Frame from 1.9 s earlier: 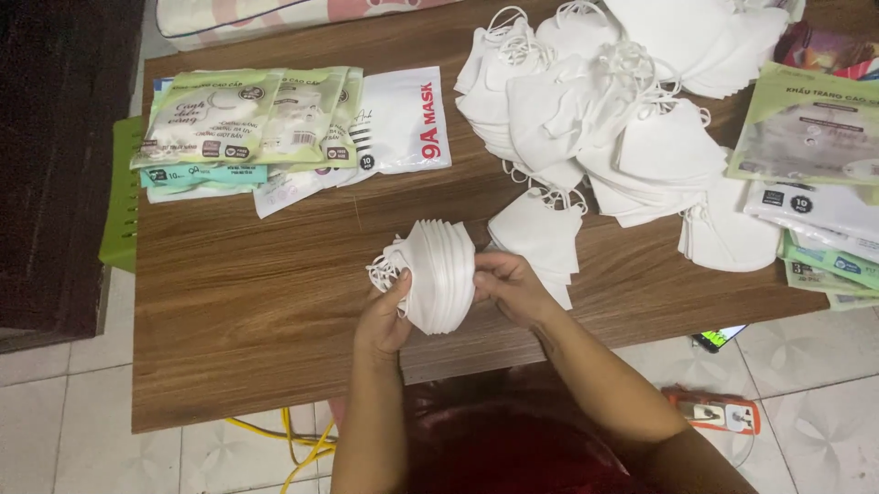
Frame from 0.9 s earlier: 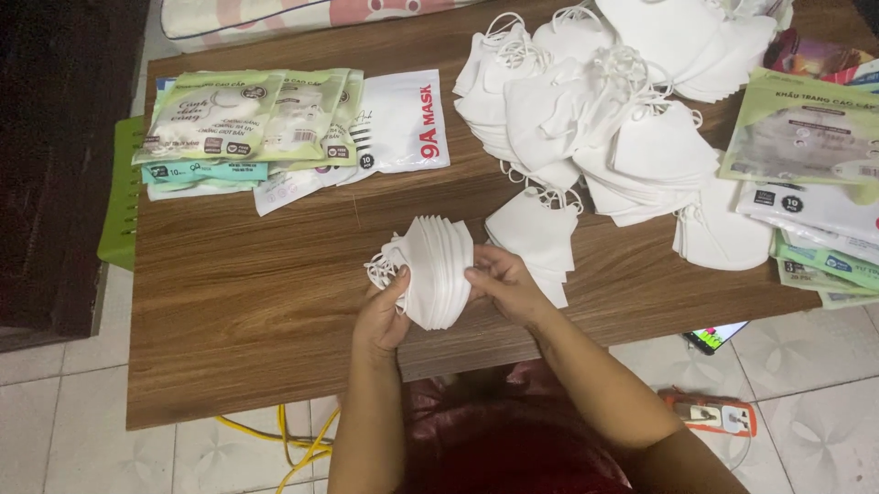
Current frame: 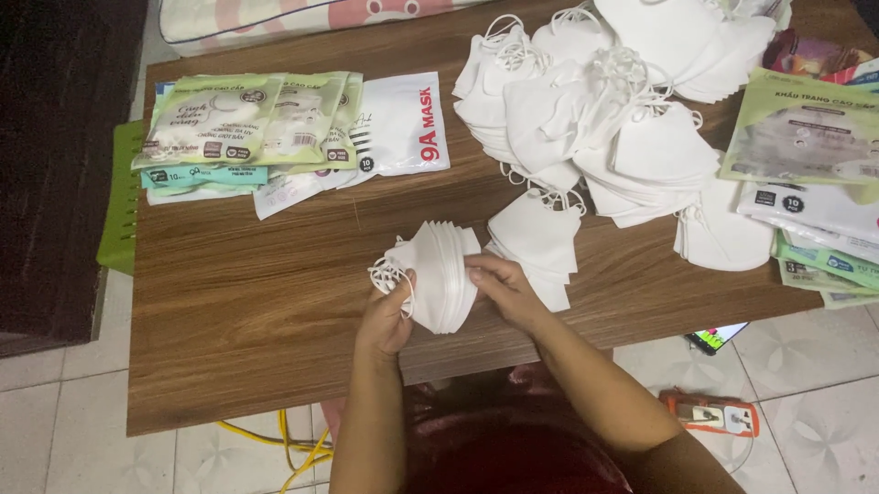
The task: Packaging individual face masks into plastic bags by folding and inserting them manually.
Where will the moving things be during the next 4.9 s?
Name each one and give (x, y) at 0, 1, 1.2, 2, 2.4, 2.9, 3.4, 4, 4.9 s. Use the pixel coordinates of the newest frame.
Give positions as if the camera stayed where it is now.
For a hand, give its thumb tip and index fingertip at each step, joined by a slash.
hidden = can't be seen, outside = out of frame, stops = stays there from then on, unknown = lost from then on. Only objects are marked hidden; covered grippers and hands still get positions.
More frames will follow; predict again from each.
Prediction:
stack of white folded masks: (438, 276) (437, 276) (437, 275) (437, 277) (438, 280) (438, 280) (437, 280) (428, 301) (410, 306)
left hand: (407, 275)/(413, 260) (407, 276)/(411, 260) (406, 276)/(410, 261) (405, 277)/(411, 265) (410, 278)/(414, 266) (411, 278)/(413, 265) (407, 280)/(410, 269) (411, 305)/(399, 280) (400, 330)/(379, 300)
right hand: (472, 270)/(456, 257) (469, 278)/(456, 252) (471, 274)/(467, 236) (469, 274)/(466, 231) (463, 285)/(455, 260) (466, 276)/(454, 253) (467, 276)/(463, 235) (460, 305)/(458, 251) (454, 308)/(450, 281)

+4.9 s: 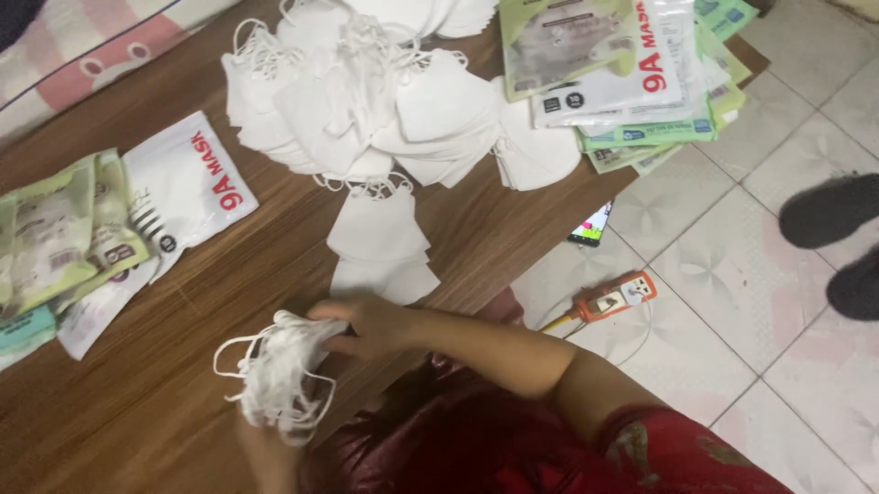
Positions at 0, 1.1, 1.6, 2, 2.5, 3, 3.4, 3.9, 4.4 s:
stack of white folded masks: (284, 370) (192, 411) (202, 408) outside (322, 287) (320, 295) (328, 302) (317, 341) (310, 361)
light green mask bag: (569, 38) (573, 36) outside (265, 335) (233, 387) (237, 385) (255, 395) (229, 416) (229, 426)
left hand: (290, 397)/(253, 380) (232, 417)/(205, 389) (244, 412)/(227, 391) (202, 485)/(171, 462) (299, 386)/(249, 378) (315, 343)/(285, 341) (310, 350)/(298, 346) (269, 360)/(260, 353) (285, 355)/(268, 339)
right hand: (327, 350)/(312, 324) (587, 82)/(585, 62) (527, 60)/(510, 28) (269, 427)/(231, 375) (340, 295)/(355, 262) (337, 286)/(319, 275) (342, 288)/(325, 289) (302, 341)/(311, 304) (288, 355)/(300, 333)

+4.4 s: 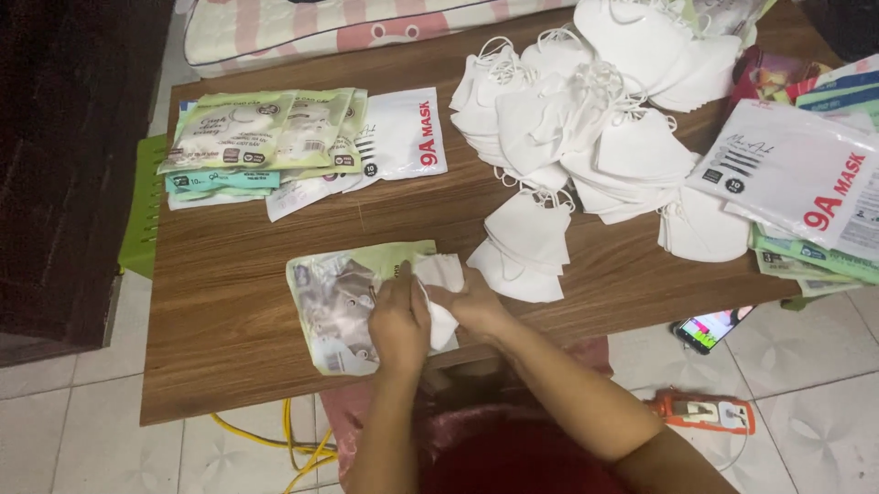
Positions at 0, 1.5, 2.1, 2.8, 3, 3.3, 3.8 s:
stack of white folded masks: (426, 299) (421, 322) hidden hidden hidden hidden hidden
light green mask bag: (363, 306) (449, 299) (433, 307) (386, 301) (301, 289) (286, 280) (284, 284)
small pile of white masks: (523, 244) (523, 244) (523, 244) (523, 244) (523, 244) (546, 241) (548, 249)
left hand: (414, 283)/(408, 265) (419, 327)/(412, 311) (413, 378)/(421, 337) (374, 352)/(375, 317) (302, 334)/(295, 308) (342, 327)/(302, 275) (472, 322)/(465, 299)
right hand: (418, 283)/(425, 277) (446, 289)/(439, 283) (398, 325)/(384, 305) (481, 323)/(471, 307) (524, 274)/(523, 265) (525, 268)/(525, 227) (560, 273)/(531, 245)

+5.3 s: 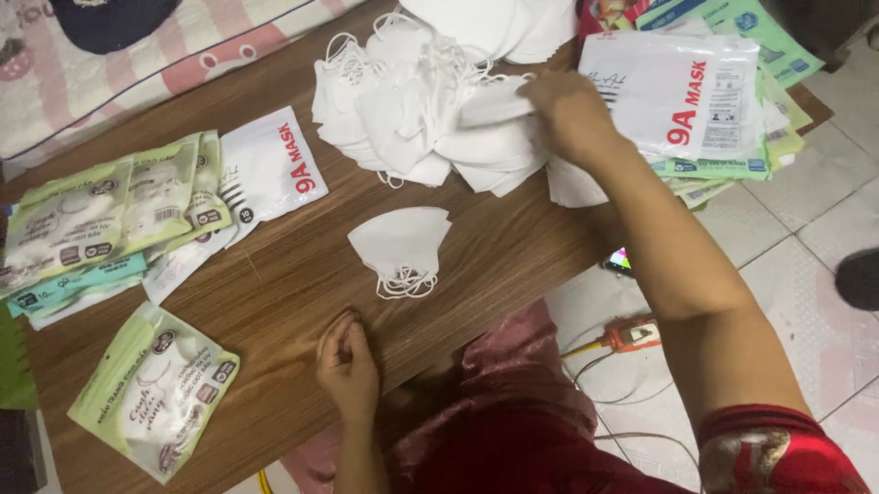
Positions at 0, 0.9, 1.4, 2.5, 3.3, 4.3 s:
small bunch of white masks: (497, 104) (399, 242) hidden hidden hidden hidden
thin stack of white folded masks: hidden hidden (382, 322) (365, 292) (374, 294) (389, 303)
left hand: (358, 329)/(352, 317) (358, 331)/(355, 321) (357, 332)/(368, 324) (322, 294)/(330, 289) (330, 295)/(339, 290) (336, 298)/(349, 290)
right hand: (534, 117)/(522, 92) (426, 213)/(416, 201) (411, 302)/(404, 284) (405, 216)/(406, 180) (410, 213)/(406, 182) (384, 284)/(386, 273)

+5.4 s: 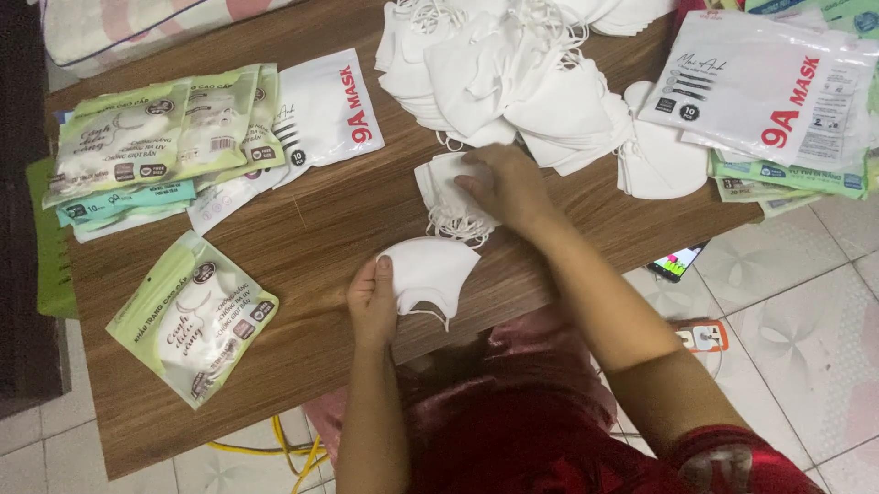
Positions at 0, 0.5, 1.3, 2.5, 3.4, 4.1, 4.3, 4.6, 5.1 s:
right hand: (462, 178)/(464, 156) (462, 196)/(472, 151) (473, 190)/(474, 178) (440, 218)/(438, 207) (472, 166)/(466, 151) (427, 245)/(425, 238) (423, 248)/(423, 241) (433, 225)/(432, 216) (464, 193)/(473, 150)

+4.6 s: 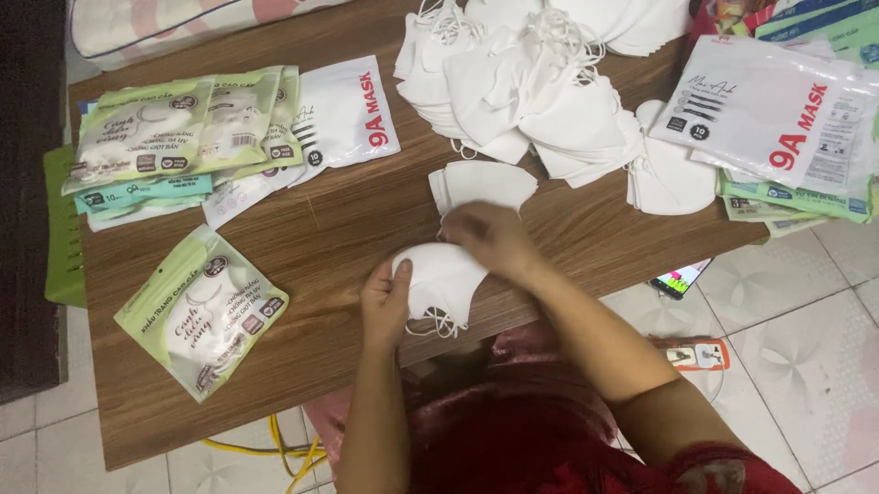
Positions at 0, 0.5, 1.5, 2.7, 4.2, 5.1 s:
right hand: (447, 231)/(446, 222) (478, 202)/(489, 160) (449, 260)/(450, 253) (481, 202)/(490, 160) (503, 172)/(497, 164) (453, 244)/(449, 240)

